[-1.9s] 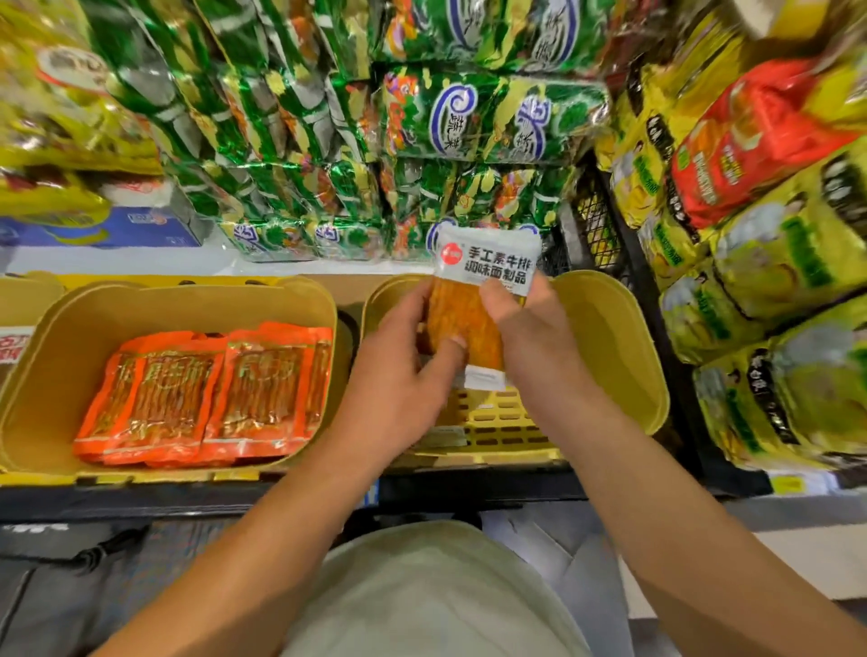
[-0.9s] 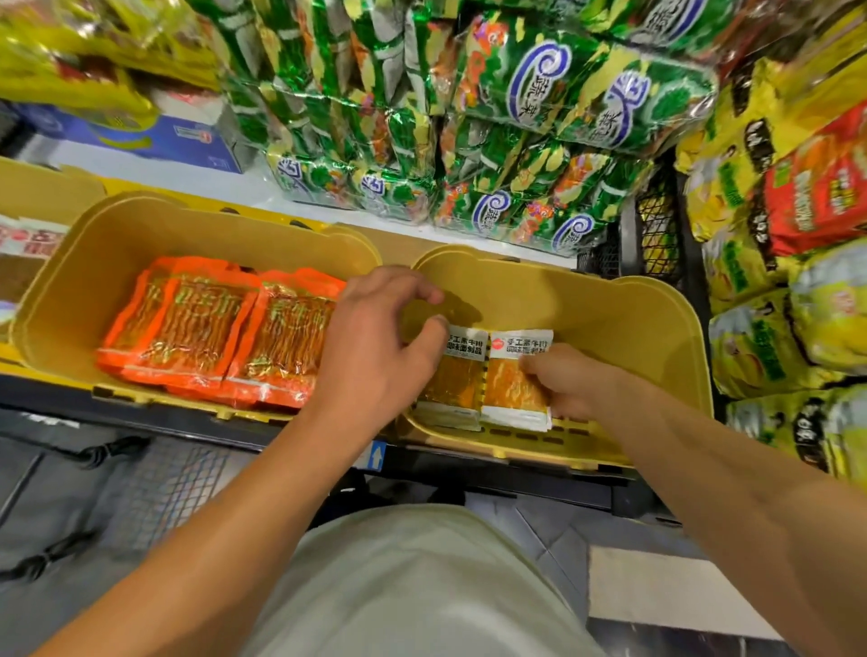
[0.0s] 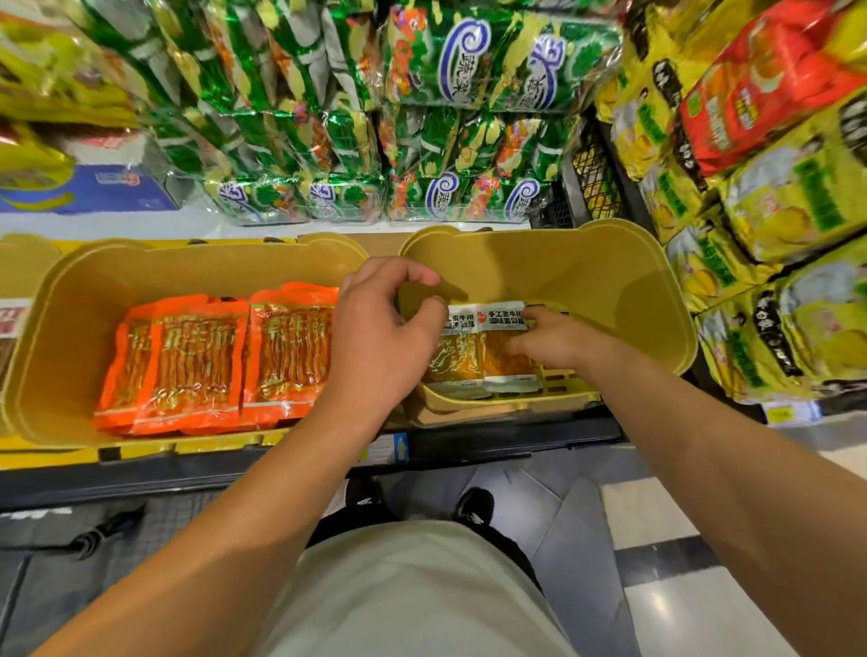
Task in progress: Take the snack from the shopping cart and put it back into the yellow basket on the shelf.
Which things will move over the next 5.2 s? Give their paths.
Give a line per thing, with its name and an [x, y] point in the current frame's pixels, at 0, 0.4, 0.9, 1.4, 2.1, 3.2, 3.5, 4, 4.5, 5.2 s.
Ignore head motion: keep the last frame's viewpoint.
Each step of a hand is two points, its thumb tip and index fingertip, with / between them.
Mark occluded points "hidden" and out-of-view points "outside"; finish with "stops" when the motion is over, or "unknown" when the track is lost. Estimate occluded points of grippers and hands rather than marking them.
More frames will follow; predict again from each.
left hand: [436, 302]/[443, 282] [444, 370]/[425, 322] outside outside unknown
right hand: [507, 347]/[505, 322] [505, 347]/[497, 306] outside/[353, 617] outside outside outside outside outside outside outside

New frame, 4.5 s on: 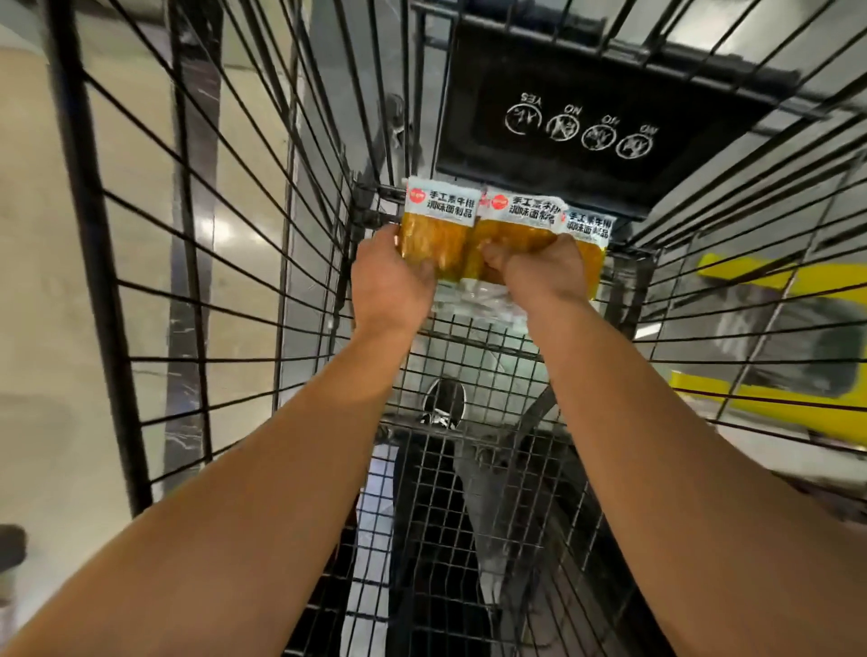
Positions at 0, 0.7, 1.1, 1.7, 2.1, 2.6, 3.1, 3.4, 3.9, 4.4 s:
bunch of orange snack packets with white labels: [438, 237] [421, 245] [419, 266] [322, 636] hidden hidden hidden hidden hidden hidden
bunch of orange snack packets with white labels: [515, 237] [543, 302] [551, 331] outside outside hidden hidden hidden hidden hidden
left hand: [431, 255]/[418, 238] [422, 263]/[398, 244] [418, 285]/[400, 251] outside/[304, 601] unknown
right hand: [486, 244]/[523, 249] [519, 299]/[561, 284] [522, 330]/[566, 311] outside/[597, 609] unknown

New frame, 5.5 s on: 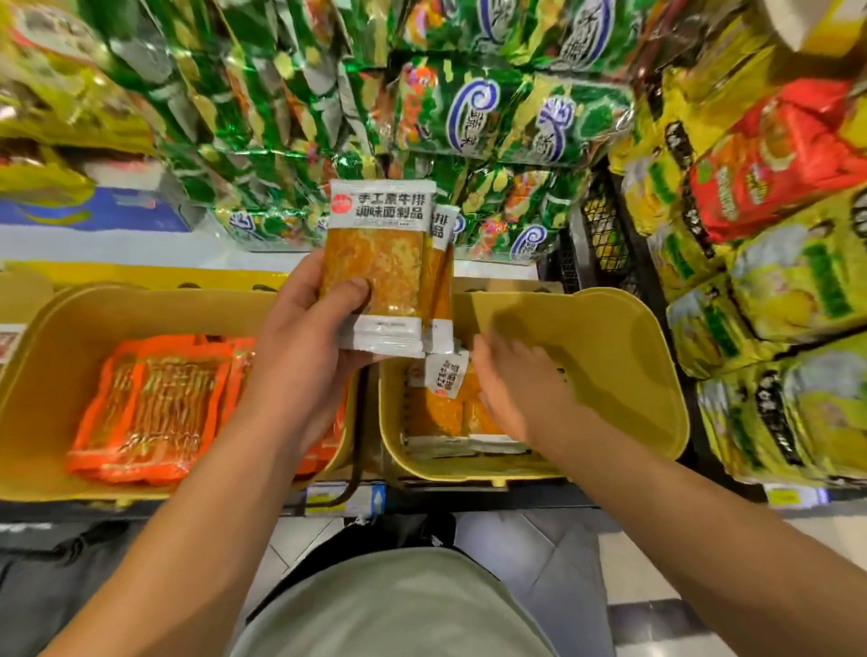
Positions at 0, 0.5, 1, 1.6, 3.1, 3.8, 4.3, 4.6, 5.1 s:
bunch of orange snack packets with white labels: [386, 267] [445, 256] [472, 262] [472, 269] [568, 377] [573, 395] [563, 398] stops
bunch of orange snack packets with white labels: [458, 379] [563, 392] [553, 394] [544, 398] hidden hidden hidden hidden hidden
left hand: [363, 282]/[378, 245] [422, 269]/[439, 236] [444, 275]/[465, 241] [450, 282]/[469, 249] [565, 381]/[557, 360] [564, 387]/[553, 387] [555, 378]/[520, 351] [556, 380]/[558, 376] outside/[160, 654]
right hand: [487, 390]/[475, 334] [568, 391]/[590, 358] [555, 395]/[583, 372] [539, 400]/[586, 359] [642, 341]/[657, 297] [638, 347]/[656, 296] [633, 350]/[656, 298] [615, 368]/[638, 299] outside/[232, 550]

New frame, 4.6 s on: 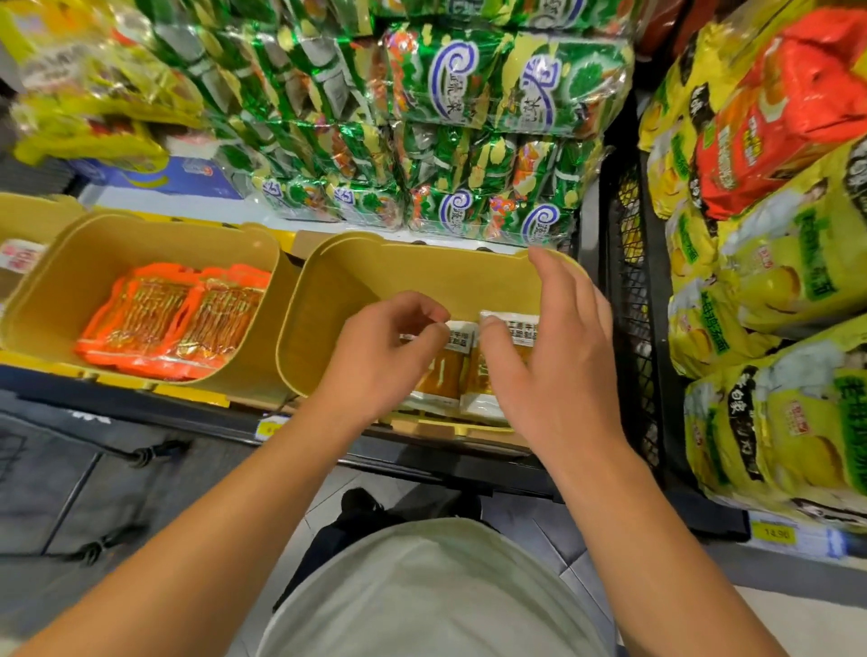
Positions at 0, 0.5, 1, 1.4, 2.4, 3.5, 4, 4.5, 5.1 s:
left hand: [447, 326]/[452, 324] [34, 515]/[34, 467] outside outside outside outside outside outside outside
right hand: [490, 313]/[533, 246] [87, 493]/[113, 410] outside outside outside outside outside outside outside

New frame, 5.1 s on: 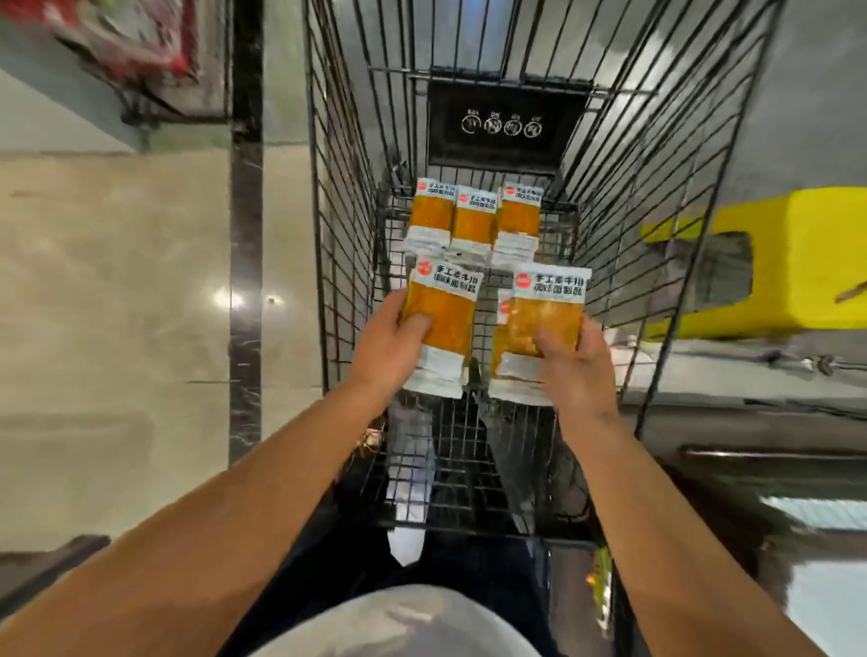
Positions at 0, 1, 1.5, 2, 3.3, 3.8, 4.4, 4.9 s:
bunch of orange snack packets with white labels: [439, 325] outside outside outside outside outside outside outside
bunch of orange snack packets with white labels: [539, 332] outside outside outside outside outside outside outside
left hand: [429, 314]/[442, 300] outside outside outside outside outside outside outside
right hand: [540, 324]/[542, 312] outside outside outside outside outside outside outside

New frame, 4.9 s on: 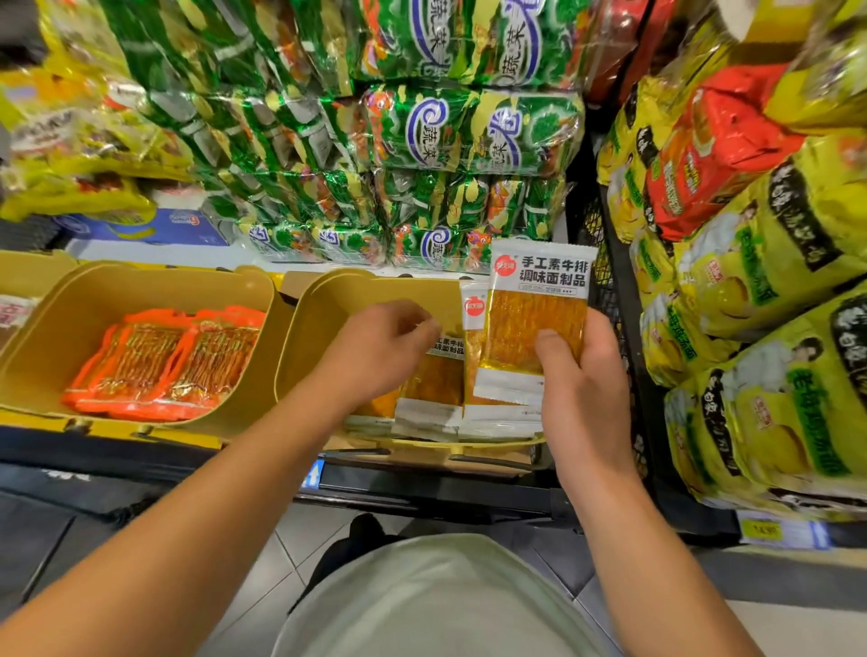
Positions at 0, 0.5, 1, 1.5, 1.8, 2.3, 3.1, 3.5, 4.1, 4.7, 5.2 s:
bunch of orange snack packets with white labels: [527, 332] [425, 350] [380, 357] [364, 377] [363, 382] [375, 385] [372, 381] [371, 381] [365, 388] [365, 388] hidden
left hand: [438, 318]/[438, 327] [400, 372]/[422, 347] [270, 356]/[295, 315] [278, 371]/[303, 321] [287, 370]/[303, 317] [293, 371]/[307, 322] [315, 377]/[318, 325] [308, 374]/[316, 326] [312, 452]/[314, 397] outside outside
right hand: [545, 328]/[536, 305] [443, 359]/[433, 312] [391, 346]/[387, 329] [365, 367]/[389, 347] [376, 394]/[382, 376] [407, 408]/[412, 367] [377, 409]/[391, 355] [380, 399]/[384, 344] [352, 471]/[381, 407] outside outside

